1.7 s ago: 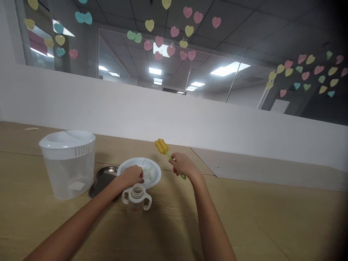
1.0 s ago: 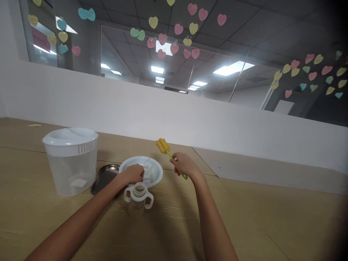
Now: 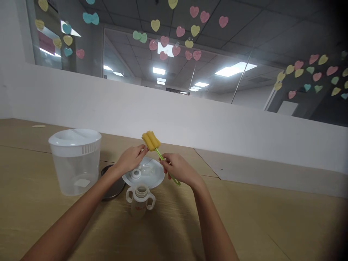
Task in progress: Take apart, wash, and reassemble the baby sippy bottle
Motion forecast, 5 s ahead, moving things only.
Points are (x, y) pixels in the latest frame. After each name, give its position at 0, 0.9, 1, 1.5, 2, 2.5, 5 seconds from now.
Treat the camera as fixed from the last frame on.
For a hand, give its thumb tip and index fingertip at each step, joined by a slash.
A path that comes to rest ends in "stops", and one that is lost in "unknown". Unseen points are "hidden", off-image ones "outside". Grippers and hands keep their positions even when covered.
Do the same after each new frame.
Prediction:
yellow sponge brush with green handle: (153, 144) (154, 141) (148, 144) (151, 153) (148, 155) (144, 168) (162, 148)
straw with white weighted ball: (141, 154) (141, 155) (141, 154) (140, 150) (138, 147) (139, 149) hidden
left hand: (147, 148)/(146, 153) (145, 149)/(143, 155) (145, 149)/(141, 156) (146, 146)/(146, 147) (145, 144)/(147, 147) (146, 145)/(147, 145) (121, 174)/(119, 174)
right hand: (163, 161)/(162, 168) (164, 158)/(164, 164) (162, 159)/(163, 166) (162, 163)/(163, 171) (160, 166)/(163, 174) (157, 171)/(160, 179) (173, 159)/(175, 168)

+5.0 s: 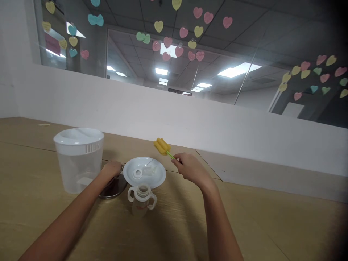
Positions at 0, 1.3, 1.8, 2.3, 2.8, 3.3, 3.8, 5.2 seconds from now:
yellow sponge brush with green handle: (164, 149) (163, 149) (162, 147) (162, 147) (162, 149) (158, 142) (152, 152) (163, 134)
clear dome bottle cap: (148, 170) (148, 170) (148, 170) (148, 171) (148, 168) (143, 144) (151, 147) (118, 163)
left hand: (123, 173)/(121, 173) (143, 168)/(142, 162) (142, 172)/(146, 169) (148, 179)/(151, 171) (146, 174)/(149, 168) (147, 141)/(147, 138) (147, 137)/(150, 139) (121, 162)/(123, 157)
right hand: (175, 159)/(177, 169) (173, 159)/(175, 168) (172, 158)/(173, 166) (173, 157)/(173, 165) (172, 159)/(173, 167) (173, 155)/(172, 163) (167, 161)/(169, 173) (181, 149)/(177, 158)

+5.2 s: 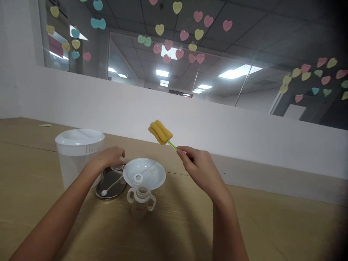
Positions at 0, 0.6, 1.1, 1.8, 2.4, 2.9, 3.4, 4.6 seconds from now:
yellow sponge brush with green handle: (163, 135) (159, 139) (158, 142) (156, 142) (155, 143) stops
clear dome bottle cap: (118, 164) (115, 175) (114, 175) hidden hidden (116, 171) stops
left hand: (121, 163)/(123, 158) (119, 177)/(122, 176) (115, 179)/(120, 174) (109, 182)/(115, 179) (110, 180)/(117, 175) (114, 170)/(120, 165) (143, 175)/(147, 170) (139, 183)/(143, 180)
right hand: (181, 150)/(176, 159) (177, 152)/(174, 163) (175, 153)/(172, 164) (174, 154)/(170, 165) stops

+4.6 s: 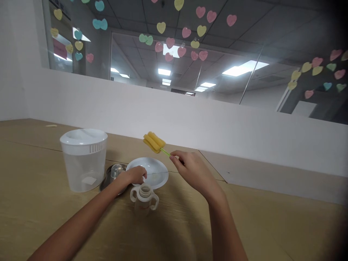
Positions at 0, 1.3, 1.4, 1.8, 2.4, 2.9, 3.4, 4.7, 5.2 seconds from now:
translucent silicone nipple: (154, 176) (154, 176) (155, 180) (156, 174) (154, 174) (153, 164) (133, 133) (129, 127) (106, 180)
left hand: (142, 182)/(146, 179) (154, 183)/(158, 179) (154, 184)/(161, 182) (155, 178)/(160, 175) (147, 175)/(155, 176) (149, 164)/(154, 165) (131, 133)/(133, 131) (128, 130)/(128, 127) (104, 179)/(110, 179)

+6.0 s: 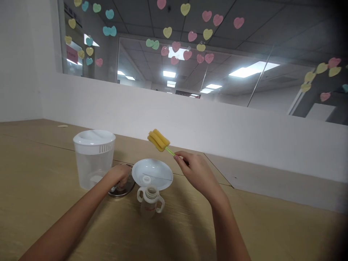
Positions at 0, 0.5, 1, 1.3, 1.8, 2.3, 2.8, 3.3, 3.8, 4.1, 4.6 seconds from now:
translucent silicone nipple: (121, 184) (123, 186) (124, 187) (124, 187) (124, 186) (122, 183) (124, 184) (124, 184) (123, 187) (122, 186) (129, 185)

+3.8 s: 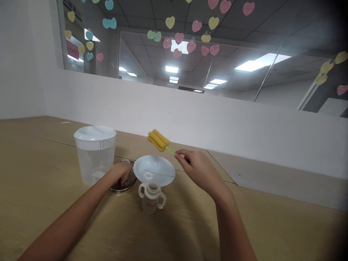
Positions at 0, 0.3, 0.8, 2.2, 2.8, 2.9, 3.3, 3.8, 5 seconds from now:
yellow sponge brush with green handle: (161, 143) (161, 143) (162, 143) (171, 136) (164, 143) (166, 140) (175, 131) (169, 135) (167, 138)
white screw ring collar: (148, 175) (148, 175) (148, 175) (153, 139) (154, 133) (151, 135) (126, 167) (129, 170) (128, 169)
left hand: (123, 186)/(128, 180) (120, 184)/(126, 178) (123, 167)/(126, 166) (156, 145)/(152, 144) (155, 135)/(154, 127) (153, 138)/(152, 127) (126, 171)/(126, 160) (129, 176)/(132, 167) (129, 175)/(130, 167)
right hand: (179, 153)/(173, 161) (178, 153)/(172, 160) (180, 153)/(175, 162) (184, 151)/(181, 160) (184, 153)/(183, 167) (187, 152)/(182, 161) (192, 146)/(185, 150) (187, 149)/(181, 154) (186, 151)/(179, 157)

